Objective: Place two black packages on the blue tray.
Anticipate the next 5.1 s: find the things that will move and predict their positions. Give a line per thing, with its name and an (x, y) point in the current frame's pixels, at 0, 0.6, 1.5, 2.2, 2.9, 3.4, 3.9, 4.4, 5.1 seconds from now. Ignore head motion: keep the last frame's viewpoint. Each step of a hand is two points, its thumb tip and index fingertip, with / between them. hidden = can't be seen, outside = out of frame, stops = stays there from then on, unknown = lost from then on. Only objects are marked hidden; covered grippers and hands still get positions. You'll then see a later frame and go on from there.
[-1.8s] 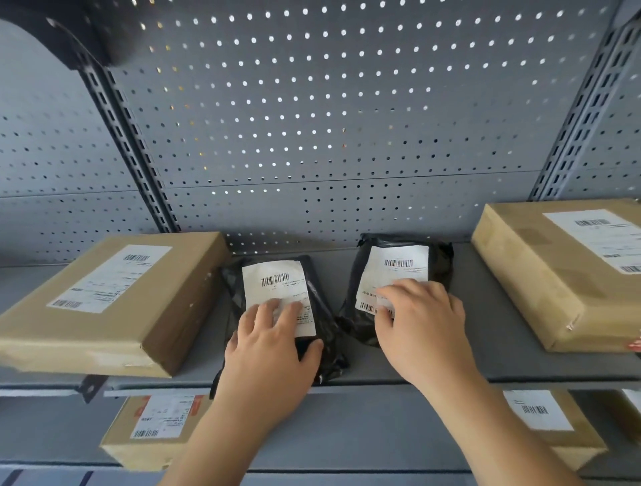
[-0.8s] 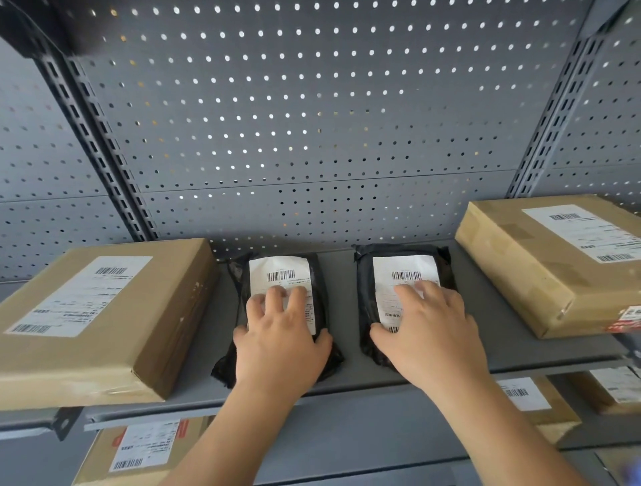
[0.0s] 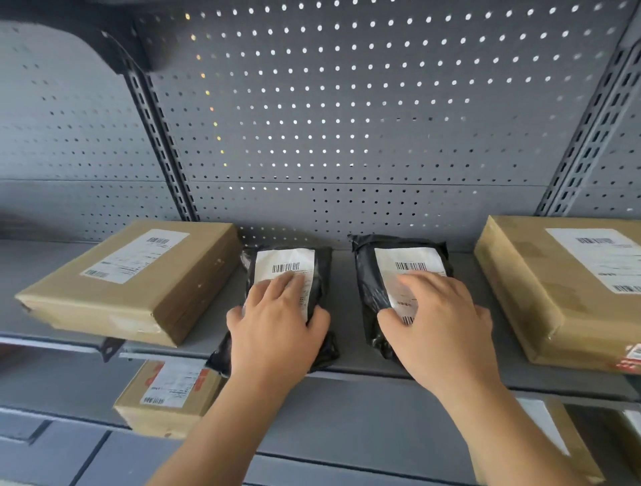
black plastic package with white label: (283, 306) (142, 329) outside outside hidden outside outside outside outside
black plastic package with white label: (404, 293) (289, 275) outside outside outside outside outside outside outside
left hand: (318, 305)/(304, 274) (171, 339)/(147, 287) outside unknown
right hand: (391, 311)/(396, 285) (271, 311)/(268, 261) outside outside outside outside outside outside outside

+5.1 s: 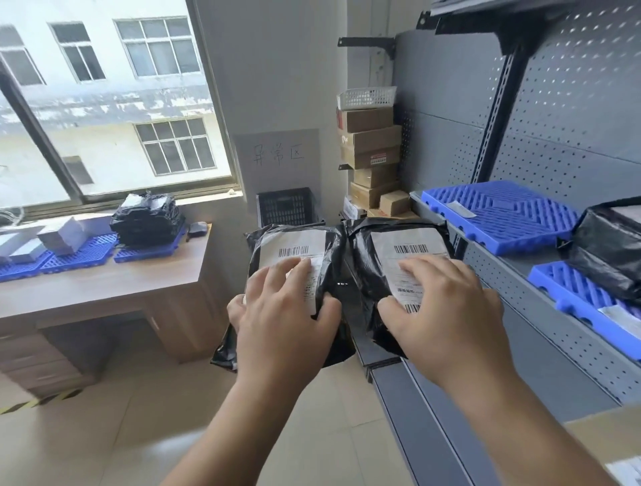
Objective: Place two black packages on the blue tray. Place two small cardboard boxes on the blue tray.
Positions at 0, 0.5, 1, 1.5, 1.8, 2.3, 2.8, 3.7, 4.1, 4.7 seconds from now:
black plastic package with white label: (290, 293) (383, 231) (499, 211) (623, 212) outside outside outside outside hidden hidden
black plastic package with white label: (403, 283) (486, 221) (635, 224) outside outside outside outside outside hidden hidden
left hand: (328, 294)/(314, 265) (415, 219)/(409, 200) (512, 189)/(522, 174) outside outside outside outside unknown
right hand: (390, 298)/(397, 268) (466, 218)/(480, 200) (570, 197)/(611, 184) outside outside outside outside unknown

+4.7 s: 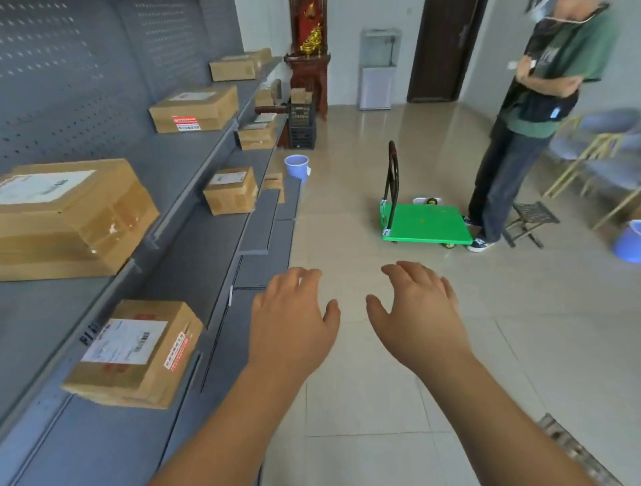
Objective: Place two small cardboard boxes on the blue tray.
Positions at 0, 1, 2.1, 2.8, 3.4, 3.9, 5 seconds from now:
left hand: (332, 297)/(319, 271) (356, 182)/(348, 171) (337, 113)/(333, 107) (344, 93)/(338, 88) (332, 82)/(329, 78) (334, 79)/(331, 76) (292, 84)/(288, 84)
right hand: (371, 296)/(384, 268) (373, 180)/(380, 170) (347, 113)/(353, 109) (353, 90)/(355, 86) (342, 84)/(346, 81) (342, 80)/(344, 78) (297, 84)/(296, 84)

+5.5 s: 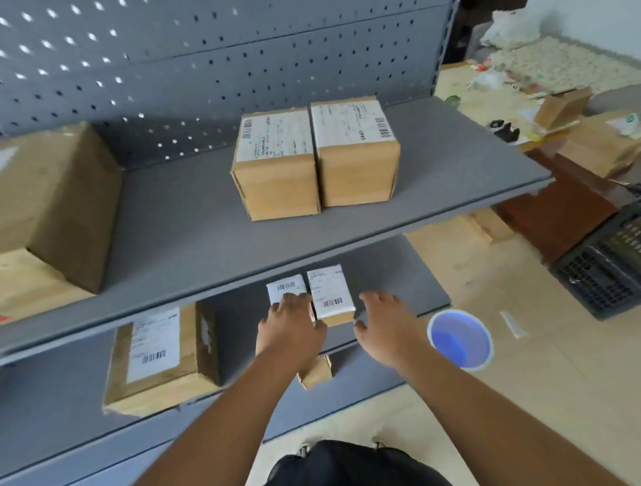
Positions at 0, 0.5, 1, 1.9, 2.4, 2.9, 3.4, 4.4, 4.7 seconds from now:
small cardboard box with barcode label: (289, 300) (289, 300) (290, 301) (263, 334) (226, 375) outside outside hidden hidden
small cardboard box with printed label: (330, 295) (330, 295) (328, 292) (336, 304) (294, 313) (144, 437) outside hidden hidden
left hand: (319, 318)/(310, 296) (299, 321)/(278, 306) (308, 309)/(298, 290) (286, 342)/(264, 321) (261, 374)/(223, 358) outside outside unknown
right hand: (357, 317)/(363, 294) (329, 308)/(339, 291) (323, 302)/(319, 287) (331, 332)/(332, 302) (300, 348)/(288, 307) outside/(122, 438) outside unknown

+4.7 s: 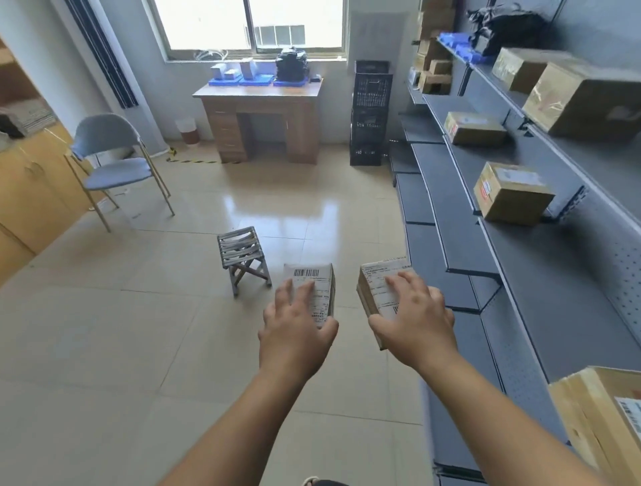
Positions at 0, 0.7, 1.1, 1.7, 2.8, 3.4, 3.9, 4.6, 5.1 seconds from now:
small cardboard box with barcode label: (309, 293) (332, 187) (324, 154) (333, 114) (341, 81) (363, 64) (391, 51) (436, 39) (473, 34)
small cardboard box with printed label: (387, 294) (386, 172) (368, 138) (366, 99) (363, 63) (384, 50) (410, 33) (443, 20) (470, 20)
left hand: (329, 316)/(309, 281) (349, 174)/(338, 158) (341, 138)/(329, 126) (339, 95)/(334, 86) (347, 61)/(343, 56) (367, 45)/(366, 40) (394, 32)/(393, 27) (426, 17)/(429, 12) (453, 12)/(458, 5)
right hand: (374, 315)/(387, 276) (378, 170)/(387, 155) (362, 133)/(367, 123) (356, 92)/(364, 86) (357, 55)/(363, 52) (377, 43)/(384, 40) (402, 26)/(410, 23) (428, 15)/(440, 8) (454, 14)/(466, 5)

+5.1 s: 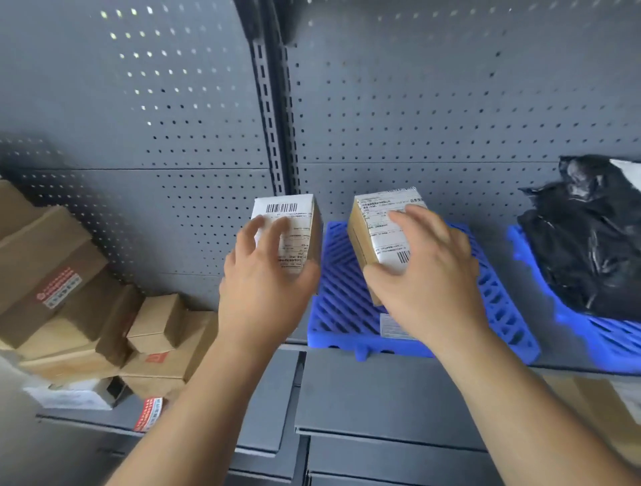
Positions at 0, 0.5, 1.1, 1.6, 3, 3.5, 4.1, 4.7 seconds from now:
small cardboard box with barcode label: (286, 235) (353, 235) (363, 242) (365, 240) (365, 240) hidden hidden hidden
small cardboard box with printed label: (389, 235) (445, 236) (443, 243) (443, 244) (443, 244) hidden hidden hidden
left hand: (315, 253)/(289, 219) (398, 238)/(374, 208) (407, 236)/(378, 207) (414, 251)/(384, 214) outside unknown
right hand: (375, 264)/(391, 213) (438, 245)/(453, 209) (444, 227)/(456, 205) (456, 243)/(471, 213) unknown

